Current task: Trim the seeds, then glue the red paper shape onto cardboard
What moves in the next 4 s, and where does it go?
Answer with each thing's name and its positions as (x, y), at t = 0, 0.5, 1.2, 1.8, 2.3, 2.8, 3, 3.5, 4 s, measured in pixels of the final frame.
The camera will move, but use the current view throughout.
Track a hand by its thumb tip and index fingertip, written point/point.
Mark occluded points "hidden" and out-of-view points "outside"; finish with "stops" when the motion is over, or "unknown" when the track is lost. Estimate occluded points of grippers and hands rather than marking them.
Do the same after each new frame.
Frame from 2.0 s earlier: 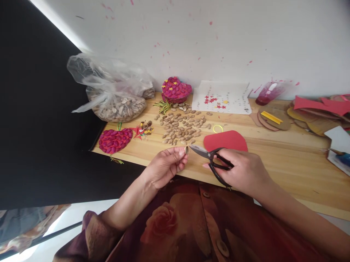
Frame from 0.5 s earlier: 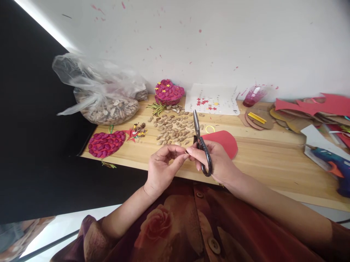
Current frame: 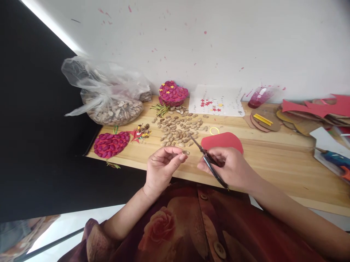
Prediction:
black-handled scissors: (206, 155) (202, 162) (200, 161) (200, 161) (201, 162) (200, 165) (197, 165) (183, 163) (210, 157)
brown seed shell: (186, 153) (182, 154) (181, 153) (182, 154) (182, 155) (179, 159) (175, 160) (163, 162) (165, 157)
left hand: (184, 156)/(180, 153) (182, 156)/(177, 153) (184, 158)/(177, 156) (184, 158)/(177, 156) (181, 160)/(177, 157) (179, 163)/(173, 159) (174, 164)/(169, 159) (160, 166)/(160, 158) (163, 161)/(163, 157)
right hand: (197, 168)/(209, 168) (202, 177)/(217, 174) (200, 173)/(213, 171) (200, 173)/(213, 171) (200, 173)/(216, 172) (198, 175)/(216, 174) (194, 176)/(211, 174) (182, 172)/(200, 171) (203, 168)/(220, 171)

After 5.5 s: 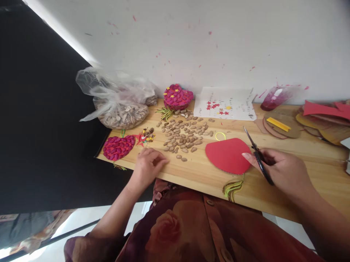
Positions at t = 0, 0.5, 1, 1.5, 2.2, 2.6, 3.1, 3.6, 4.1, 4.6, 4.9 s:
black-handled scissors: (255, 151) (263, 124) (262, 124) (262, 126) stops
stack of magenta ornaments with yellow stars: (178, 97) (178, 97) (178, 97) (178, 97) (178, 97) (178, 97) (177, 93) (174, 95) (169, 95) stops
left hand: (166, 159)/(163, 161) (172, 122)/(175, 121) (184, 117)/(186, 118) (184, 116)/(186, 118) (186, 117)/(183, 121) (184, 116)/(181, 120) (191, 110)/(193, 105) (189, 107)/(188, 108) (187, 104)/(185, 105) (181, 108)/(184, 106) (178, 113)/(184, 108)
right hand: (245, 155)/(257, 162) (248, 129)/(255, 136) (247, 132)/(253, 135) (247, 132)/(252, 135) (245, 132)/(252, 135) (245, 133)/(253, 137) (246, 133)/(250, 136) (246, 132)/(252, 138) (247, 132)/(251, 139) (246, 134)/(251, 136) (245, 134)/(251, 136)

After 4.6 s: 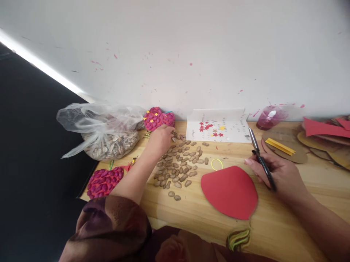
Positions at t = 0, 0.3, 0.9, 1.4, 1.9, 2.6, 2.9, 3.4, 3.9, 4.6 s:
black-handled scissors: (257, 153) (258, 154) (259, 155) (259, 155) (244, 165) (213, 184) (207, 191) (194, 202) stops
pale seed shell: hidden hidden hidden hidden (197, 160) (198, 200) (190, 206) (181, 219) (180, 233) (180, 225)
left hand: (171, 134)/(175, 131) (168, 139)/(175, 132) (168, 140)/(171, 134) (169, 139)/(170, 135) (196, 160)/(197, 155) (198, 205)/(200, 191) (193, 220)/(192, 208) (183, 235)/(183, 213) (177, 239)/(183, 210) (180, 238)/(173, 223)
right hand: (244, 164)/(250, 164) (242, 164)/(250, 164) (242, 163)/(252, 165) (245, 162)/(252, 164) (228, 177)/(233, 174) (197, 206)/(205, 200) (190, 214)/(201, 209) (179, 227)/(194, 224) (181, 234)/(184, 216) (181, 223)/(186, 216)

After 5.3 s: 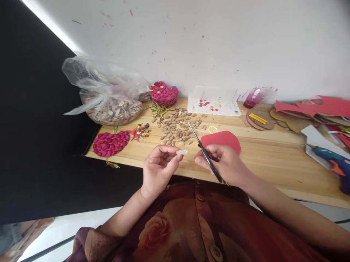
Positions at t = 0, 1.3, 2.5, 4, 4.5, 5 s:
black-handled scissors: (202, 148) (191, 161) (187, 165) (190, 149) (207, 153) (206, 152)
pale seed shell: (182, 152) (171, 155) (166, 162) (166, 140) (186, 143) (187, 146)
left hand: (181, 157)/(177, 152) (171, 159)/(168, 158) (166, 163)/(162, 157) (165, 142)/(162, 139) (186, 146)/(181, 142) (188, 149)/(183, 145)
right hand: (194, 164)/(200, 162) (191, 174)/(204, 168) (185, 175)/(201, 172) (187, 161)/(200, 159) (208, 164)/(221, 162) (205, 161)/(219, 162)

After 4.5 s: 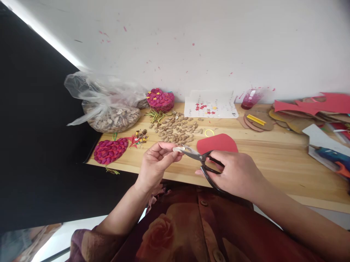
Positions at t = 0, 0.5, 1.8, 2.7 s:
black-handled scissors: (201, 158) (200, 157) (232, 129) hidden
left hand: (178, 152)/(174, 148) (181, 155)/(177, 151) (152, 138)/(160, 134) (175, 118)/(177, 117)
right hand: (202, 169)/(215, 167) (199, 166)/(214, 166) (224, 136)/(230, 138) unknown

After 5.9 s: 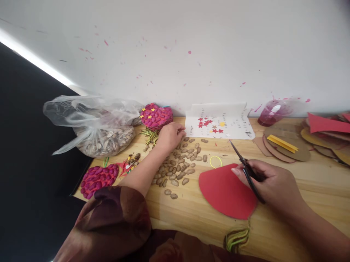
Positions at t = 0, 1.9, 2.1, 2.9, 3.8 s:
left hand: (183, 133)/(184, 130) (175, 125)/(176, 123) (182, 125)/(183, 124) (177, 128)/(181, 130) (179, 127)/(181, 126)

